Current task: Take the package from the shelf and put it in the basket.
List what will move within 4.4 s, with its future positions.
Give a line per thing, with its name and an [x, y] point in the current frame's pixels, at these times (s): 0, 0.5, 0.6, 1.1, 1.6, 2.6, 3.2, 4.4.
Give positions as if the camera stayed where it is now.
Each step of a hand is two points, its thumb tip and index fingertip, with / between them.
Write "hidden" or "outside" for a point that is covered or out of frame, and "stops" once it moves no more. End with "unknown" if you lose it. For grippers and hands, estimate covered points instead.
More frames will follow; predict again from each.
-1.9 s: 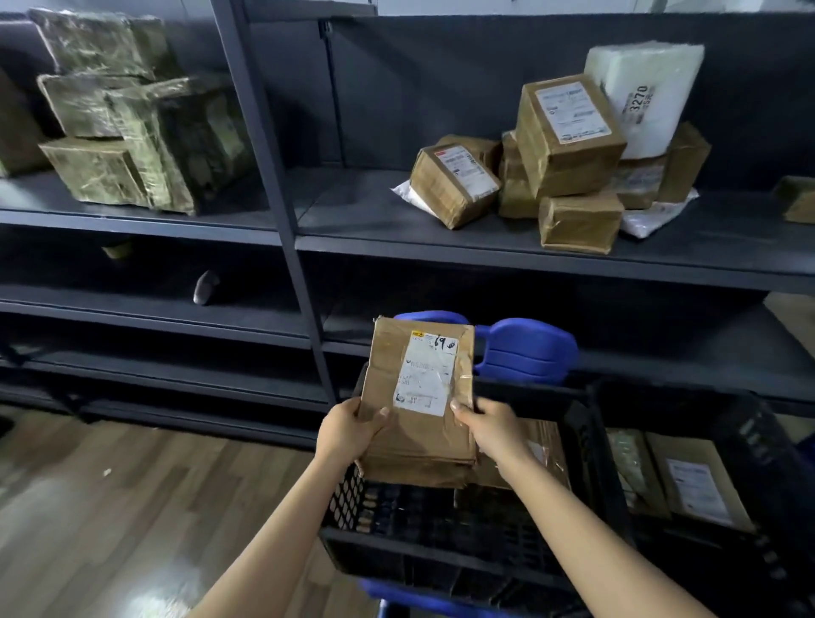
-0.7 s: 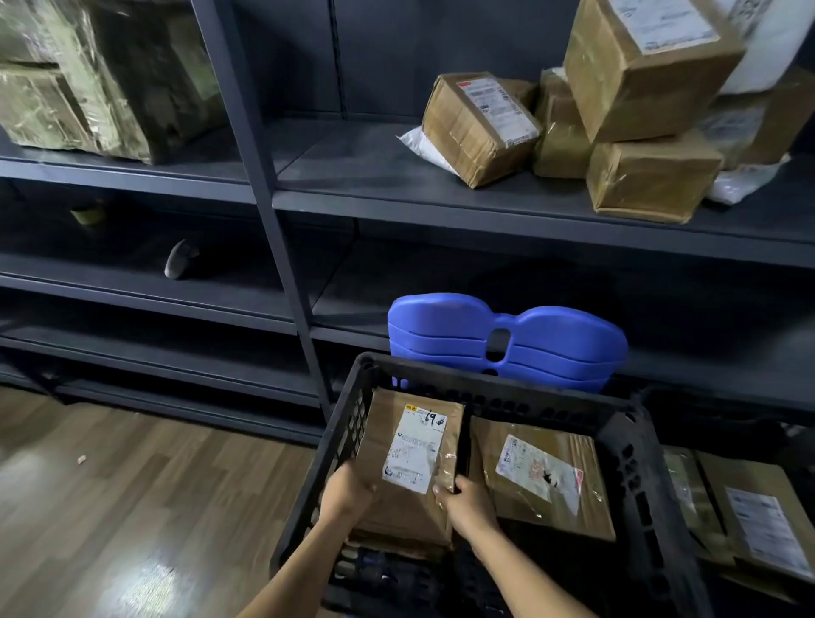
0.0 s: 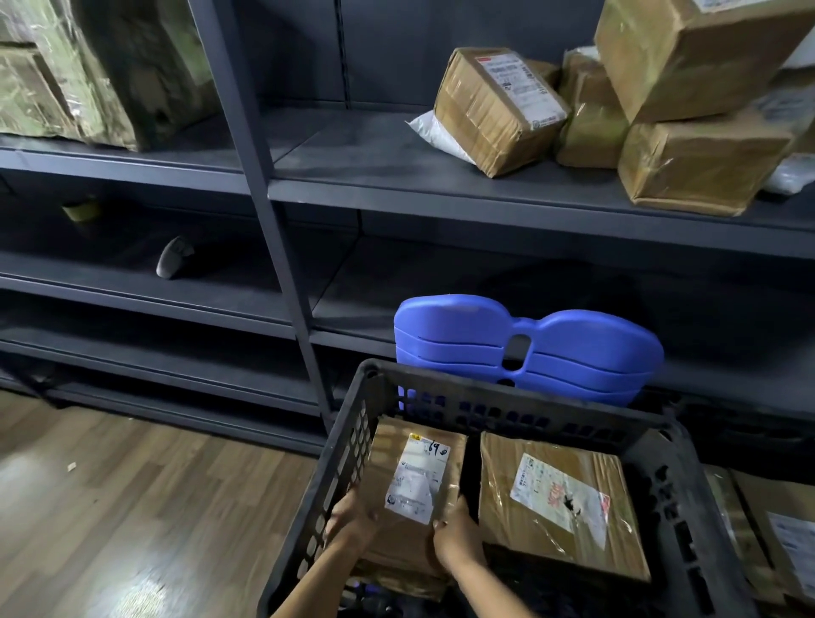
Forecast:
long cardboard box with white label: [694, 48] [694, 48] [694, 48] [694, 48] [694, 48] [679, 14] outside outside
left hand: [373, 508]/[366, 488] [392, 533]/[390, 475] [400, 555]/[397, 496] [402, 527]/[394, 474] [440, 363]/[424, 305] outside/[622, 29] outside outside
right hand: [444, 521]/[465, 488] [439, 535]/[439, 488] [441, 537]/[432, 500] [426, 534]/[427, 483] [492, 370]/[517, 318] outside outside unknown

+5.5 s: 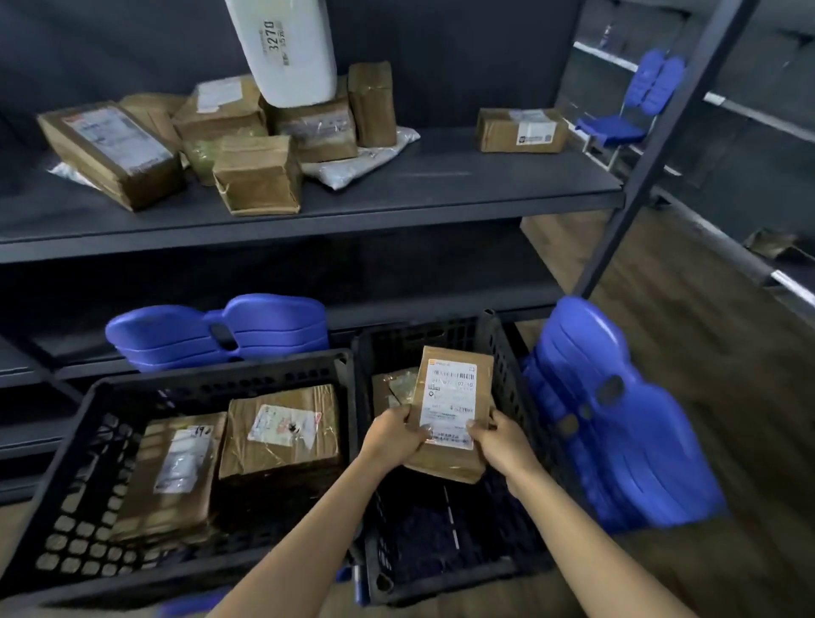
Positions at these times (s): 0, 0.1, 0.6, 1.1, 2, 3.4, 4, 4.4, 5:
long cardboard box with white label: [450, 412] [457, 432] [481, 471] [488, 481] [491, 484] hidden hidden hidden hidden
white foam box: [284, 48] [284, 48] [284, 48] [284, 48] [284, 48] [284, 48] [286, 36] [300, 49] [302, 37]
left hand: [430, 427]/[422, 423] [439, 448]/[430, 441] [469, 499]/[458, 496] [488, 505]/[480, 505] [485, 506]/[477, 496] [223, 188]/[200, 171] [183, 5]/[166, 7] outside/[237, 19] outside/[259, 8]
right hand: [469, 423]/[466, 411] [476, 445]/[471, 433] [501, 477]/[494, 465] [513, 486]/[513, 470] [510, 480]/[508, 464] [319, 172]/[328, 139] outside outside outside

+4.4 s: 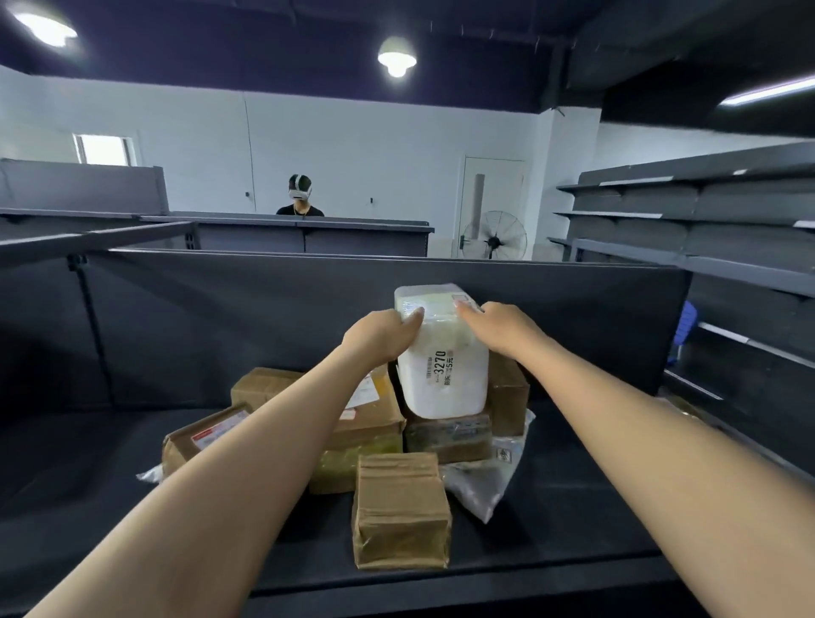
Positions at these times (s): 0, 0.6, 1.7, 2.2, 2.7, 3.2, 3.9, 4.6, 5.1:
white foam box: [441, 350] [441, 338] outside outside outside outside hidden hidden hidden
left hand: [419, 307]/[401, 338] [426, 305]/[418, 326] outside unknown
right hand: [458, 299]/[478, 313] [460, 304]/[469, 318] outside unknown

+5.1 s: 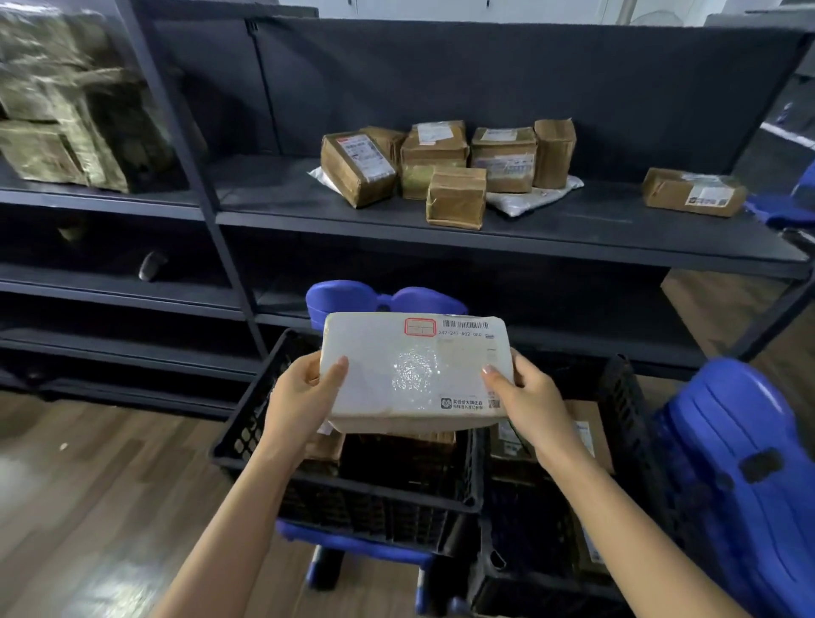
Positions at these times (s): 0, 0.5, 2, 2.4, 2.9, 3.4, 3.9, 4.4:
white foam box: [416, 371] [406, 406] [397, 467] stops
left hand: [342, 356]/[346, 359] [343, 385]/[342, 391] [357, 468]/[342, 456] [351, 469]/[346, 461] [369, 462]/[374, 436] [372, 328]/[367, 293] [379, 211]/[372, 181] [358, 178]/[338, 161]
right hand: [484, 365]/[484, 346] [457, 402]/[460, 393] [431, 486]/[439, 490] [435, 479]/[450, 462] [415, 471]/[418, 441] [402, 337]/[419, 304] [421, 212]/[436, 185] [384, 162]/[397, 146]

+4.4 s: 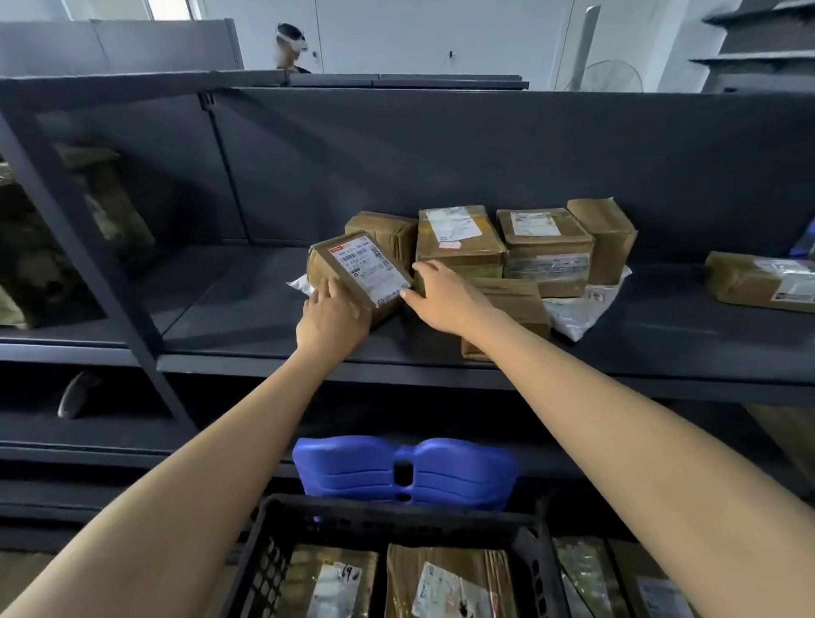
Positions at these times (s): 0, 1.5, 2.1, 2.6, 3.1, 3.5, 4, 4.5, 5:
cardboard box with red-logo label: [360, 275] [390, 363] [421, 522] [485, 588] outside outside outside outside outside
left hand: [364, 307]/[333, 281] [354, 387]/[360, 359] [358, 596]/[348, 526] outside/[433, 563] outside/[610, 613] outside outside outside outside
right hand: [402, 286]/[415, 258] [418, 388]/[429, 346] [459, 614]/[482, 547] outside/[535, 606] outside outside outside outside outside

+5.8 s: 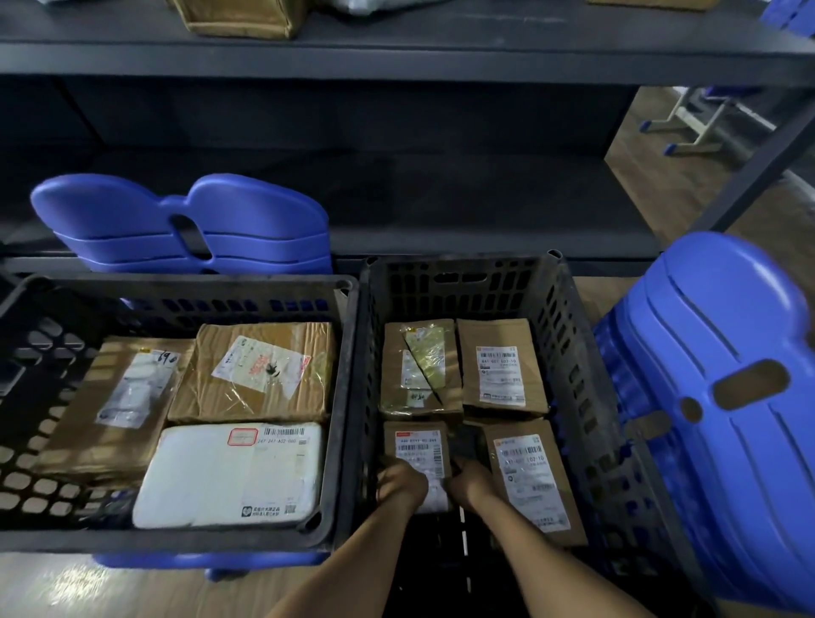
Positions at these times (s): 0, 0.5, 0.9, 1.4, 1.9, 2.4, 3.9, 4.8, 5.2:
small plain taped cardboard box: [239, 17] [239, 17] [239, 17] [239, 17] [239, 17] outside [179, 89] [43, 60] [65, 78]
left hand: [408, 475]/[372, 459] [420, 510]/[394, 459] [418, 515]/[405, 458] [305, 383]/[307, 327] outside outside outside outside outside
right hand: [433, 478]/[436, 474] [438, 498]/[433, 450] [457, 493]/[445, 434] [401, 359]/[402, 301] [142, 65]/outside outside [64, 1]/outside outside outside

